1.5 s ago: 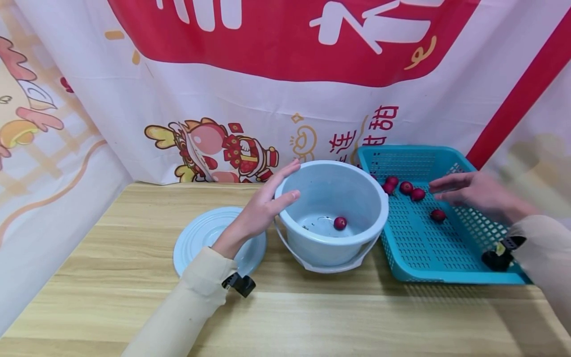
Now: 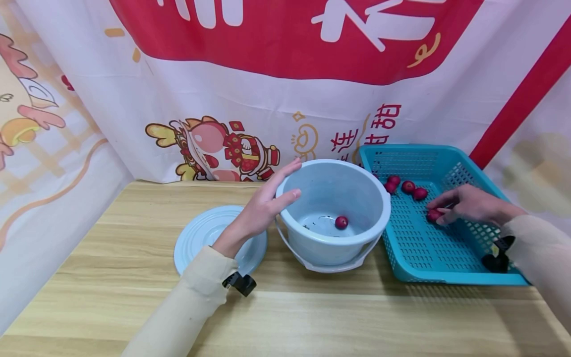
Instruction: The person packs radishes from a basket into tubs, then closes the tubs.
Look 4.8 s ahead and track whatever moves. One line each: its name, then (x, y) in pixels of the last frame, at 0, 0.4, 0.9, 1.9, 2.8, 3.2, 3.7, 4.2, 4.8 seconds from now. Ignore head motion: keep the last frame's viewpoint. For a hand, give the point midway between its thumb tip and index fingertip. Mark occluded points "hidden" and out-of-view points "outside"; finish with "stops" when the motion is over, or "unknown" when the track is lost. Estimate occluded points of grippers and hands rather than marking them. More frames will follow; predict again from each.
small red radish: (434, 215) (432, 214) (428, 202) (404, 168) (371, 164) (359, 166) (342, 174) (334, 179) (331, 183)
right hand: (427, 213) (424, 212) (420, 200) (398, 165) (367, 161) (353, 164) (337, 174) (330, 179) (327, 185)

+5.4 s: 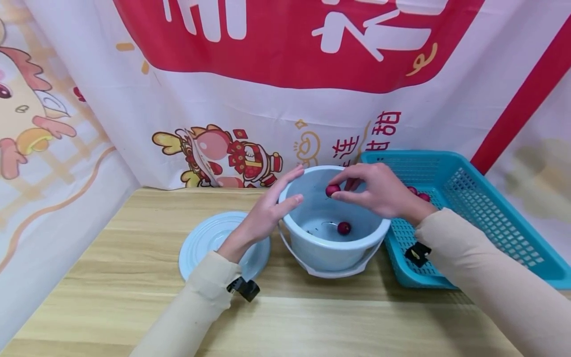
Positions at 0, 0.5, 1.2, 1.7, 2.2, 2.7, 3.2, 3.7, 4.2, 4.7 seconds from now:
small red radish: (333, 190) (333, 190) (327, 222) stops
right hand: (328, 192) (327, 191) (329, 190) (331, 187) (357, 166) (395, 166) (416, 165) (417, 173) (419, 188) (418, 194)

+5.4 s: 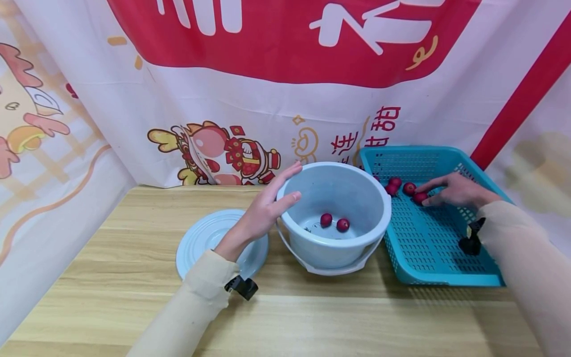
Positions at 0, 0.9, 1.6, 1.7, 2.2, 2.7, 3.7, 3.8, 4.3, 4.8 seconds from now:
small red radish: (419, 197) (418, 194) (412, 180) (411, 178) (406, 170) (391, 162) (342, 177) (338, 180) (333, 188) (334, 191)
right hand: (415, 196) (411, 193) (404, 178) (403, 176) (398, 168) (384, 160) (339, 176) (335, 180) (330, 189) (329, 190)

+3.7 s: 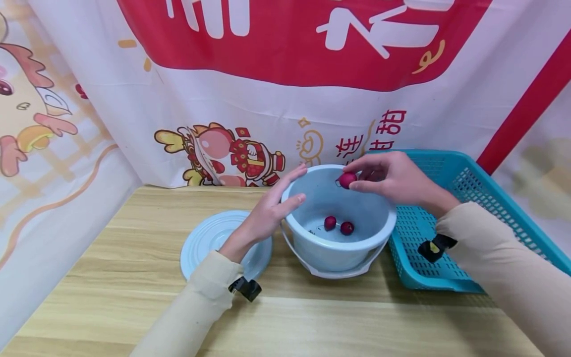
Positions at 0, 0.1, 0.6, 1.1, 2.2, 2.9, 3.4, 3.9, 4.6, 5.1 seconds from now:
small red radish: (347, 179) (344, 183) (338, 190) (338, 193) (338, 198) hidden hidden hidden hidden hidden
right hand: (343, 179) (340, 183) (334, 191) (334, 192) (334, 194) (336, 192) (357, 173) (393, 164) (414, 165) (413, 176)

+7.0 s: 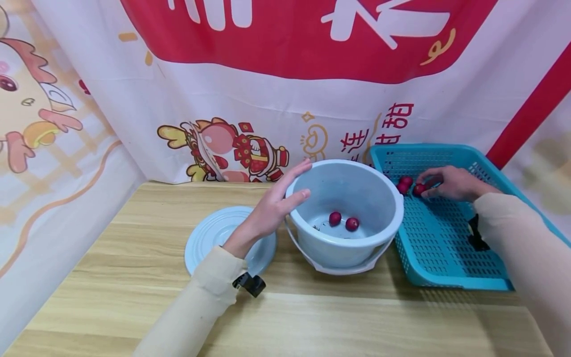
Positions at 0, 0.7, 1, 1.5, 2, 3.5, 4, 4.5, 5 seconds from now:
small red radish: (419, 189) (420, 184) (419, 170) (414, 158) (403, 155) (336, 185) (336, 186) (316, 226) (316, 226)
right hand: (415, 189) (416, 184) (413, 170) (412, 156) (401, 152) (335, 185) (334, 186) (335, 187) (337, 182)

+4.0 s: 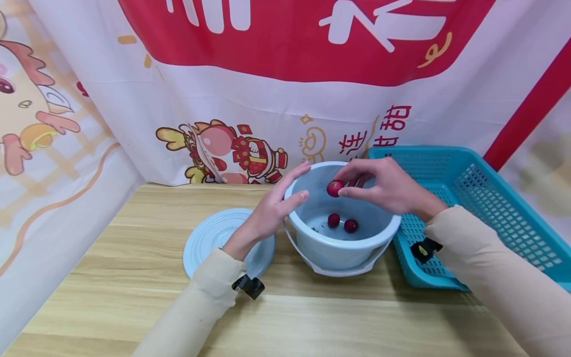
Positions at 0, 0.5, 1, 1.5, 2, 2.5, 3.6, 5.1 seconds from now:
small red radish: (335, 188) (314, 228) stops
small red radish: (404, 183) (404, 183) (404, 183) (404, 183) (404, 183) (404, 183) (405, 185) (406, 168)
right hand: (333, 187) (333, 189) (335, 184) (371, 159) (407, 151) (413, 152) (395, 189) (401, 165)

